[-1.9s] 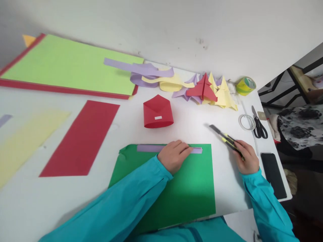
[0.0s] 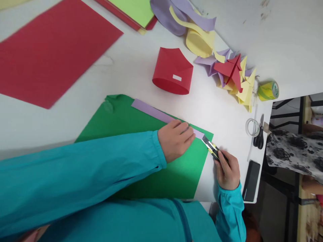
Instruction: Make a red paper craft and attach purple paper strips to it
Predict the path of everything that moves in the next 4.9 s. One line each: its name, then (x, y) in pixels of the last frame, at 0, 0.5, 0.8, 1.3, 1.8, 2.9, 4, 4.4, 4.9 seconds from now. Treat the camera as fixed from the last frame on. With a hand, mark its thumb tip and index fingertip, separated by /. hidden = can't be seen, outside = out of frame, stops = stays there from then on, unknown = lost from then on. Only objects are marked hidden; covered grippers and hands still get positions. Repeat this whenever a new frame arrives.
left hand: (192, 140)/(195, 135) (192, 142)/(194, 135) (191, 142)/(195, 135) (191, 143)/(197, 138) (191, 143)/(197, 137) (190, 145)/(196, 138) (191, 145)/(196, 137) (191, 151)/(197, 139) (190, 150)/(197, 138)

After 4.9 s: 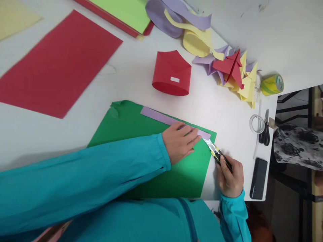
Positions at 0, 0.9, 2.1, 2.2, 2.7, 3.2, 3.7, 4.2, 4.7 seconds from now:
folded purple paper strip: (176, 123) (179, 126) (181, 126) (180, 126) (181, 126) (181, 126) (181, 126) (181, 126) (186, 130)

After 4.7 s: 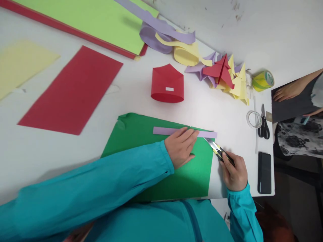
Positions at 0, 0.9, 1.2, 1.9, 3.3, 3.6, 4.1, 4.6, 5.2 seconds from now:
left hand: (196, 155)/(198, 139) (195, 154)/(198, 138) (196, 154)/(198, 139) (196, 154)/(197, 139) (186, 168)/(199, 166) (190, 153)/(194, 147) (187, 154)/(195, 143) (185, 156)/(194, 143) (185, 158)/(191, 146)
right hand: (223, 162)/(222, 152) (223, 162)/(222, 152) (223, 161)/(221, 151) (222, 161)/(218, 151) (221, 162)/(218, 153) (222, 162)/(218, 153) (221, 162)/(217, 152) stops

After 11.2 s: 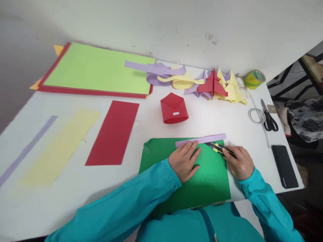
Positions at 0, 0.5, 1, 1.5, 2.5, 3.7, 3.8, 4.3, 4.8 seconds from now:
black and yellow utility knife: (219, 149) (220, 149) (218, 151) (222, 152) (215, 151) (212, 152) (212, 151) stops
left hand: (199, 166)/(201, 150) (199, 166)/(201, 148) (199, 166)/(201, 148) (199, 166)/(200, 149) (197, 166)/(197, 150) (191, 164)/(190, 150) (190, 163)/(191, 149) stops
right hand: (228, 157)/(221, 149) (228, 157)/(221, 150) (228, 159)/(221, 151) (231, 161)/(226, 151) (223, 159)/(217, 151) (220, 160)/(213, 151) stops

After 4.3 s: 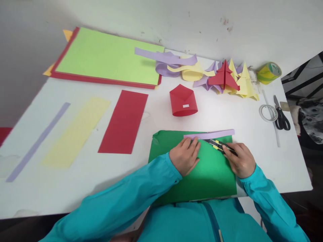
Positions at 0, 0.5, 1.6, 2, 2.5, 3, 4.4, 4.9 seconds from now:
black and yellow utility knife: (219, 146) (219, 145) (218, 146) (217, 145) (216, 147) (215, 148) (213, 146) (212, 147)
left hand: (199, 159)/(200, 144) (199, 157)/(201, 142) (196, 159)/(204, 139) (197, 157)/(202, 134) (197, 156)/(202, 132) (196, 155)/(202, 132) (189, 135)/(201, 133) (190, 136)/(201, 133)
right hand: (228, 154)/(221, 146) (228, 154)/(222, 146) (226, 155)/(220, 146) (224, 155)/(220, 146) (224, 155)/(218, 147) (223, 155)/(218, 148) stops

